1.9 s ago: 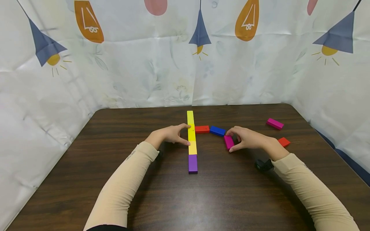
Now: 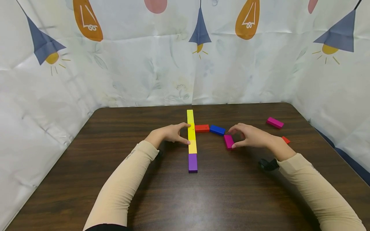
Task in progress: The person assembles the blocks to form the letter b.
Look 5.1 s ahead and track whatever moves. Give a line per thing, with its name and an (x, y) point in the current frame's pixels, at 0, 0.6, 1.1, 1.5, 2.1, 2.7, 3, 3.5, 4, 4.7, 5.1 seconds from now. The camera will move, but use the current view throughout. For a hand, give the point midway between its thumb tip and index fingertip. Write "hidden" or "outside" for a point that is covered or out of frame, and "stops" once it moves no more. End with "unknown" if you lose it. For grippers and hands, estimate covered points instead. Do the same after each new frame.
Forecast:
red block: (286, 140) (286, 140) (286, 140) (280, 143) (277, 143) (268, 144) (263, 145) (257, 148) (253, 150) (248, 156) (243, 158)
right hand: (226, 141) (250, 137) (271, 141) (279, 142) (274, 143) (264, 144) (259, 145) (252, 148) (248, 151) (245, 158) (242, 158)

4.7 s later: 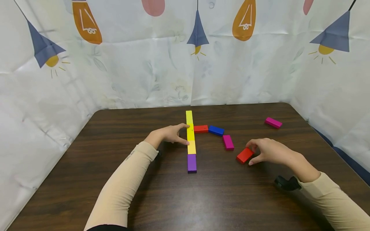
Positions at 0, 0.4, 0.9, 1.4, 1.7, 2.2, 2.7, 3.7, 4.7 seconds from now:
red block: (245, 155) (241, 158) (235, 159) (232, 159) (230, 159) (226, 157) stops
right hand: (243, 158) (240, 158) (234, 158) (230, 158) (229, 158) (227, 158) (226, 157) stops

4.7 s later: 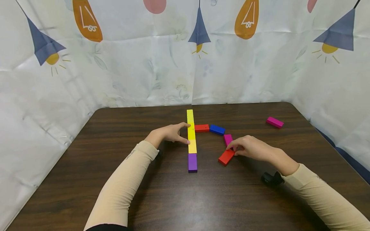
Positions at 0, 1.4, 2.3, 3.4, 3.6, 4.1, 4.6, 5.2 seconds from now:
magenta block: (275, 123) hidden (275, 122) (273, 124) (273, 125) (273, 125) (272, 128) (266, 131)
right hand: (227, 154) (260, 126) (272, 120) (274, 124) (274, 125) (274, 126) (272, 129) (266, 133)

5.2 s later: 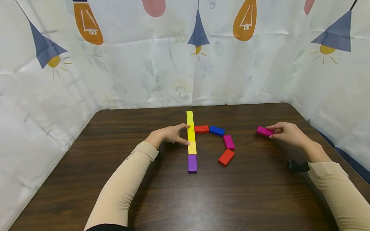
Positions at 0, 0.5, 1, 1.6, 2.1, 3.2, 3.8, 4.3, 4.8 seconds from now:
magenta block: (265, 132) (259, 135) (252, 139) (241, 145) (232, 153) (214, 169) (211, 169) stops
right hand: (265, 133) (259, 136) (251, 141) (240, 147) (230, 155) (213, 171) (210, 171) stops

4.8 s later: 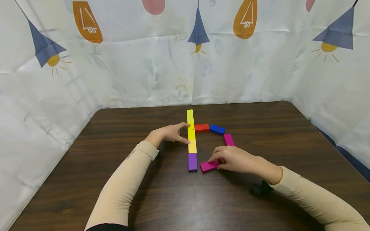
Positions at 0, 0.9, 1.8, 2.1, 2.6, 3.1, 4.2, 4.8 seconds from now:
right hand: (209, 168) (207, 169) (206, 170) (209, 167) (221, 157) (220, 159) (220, 158) (222, 152)

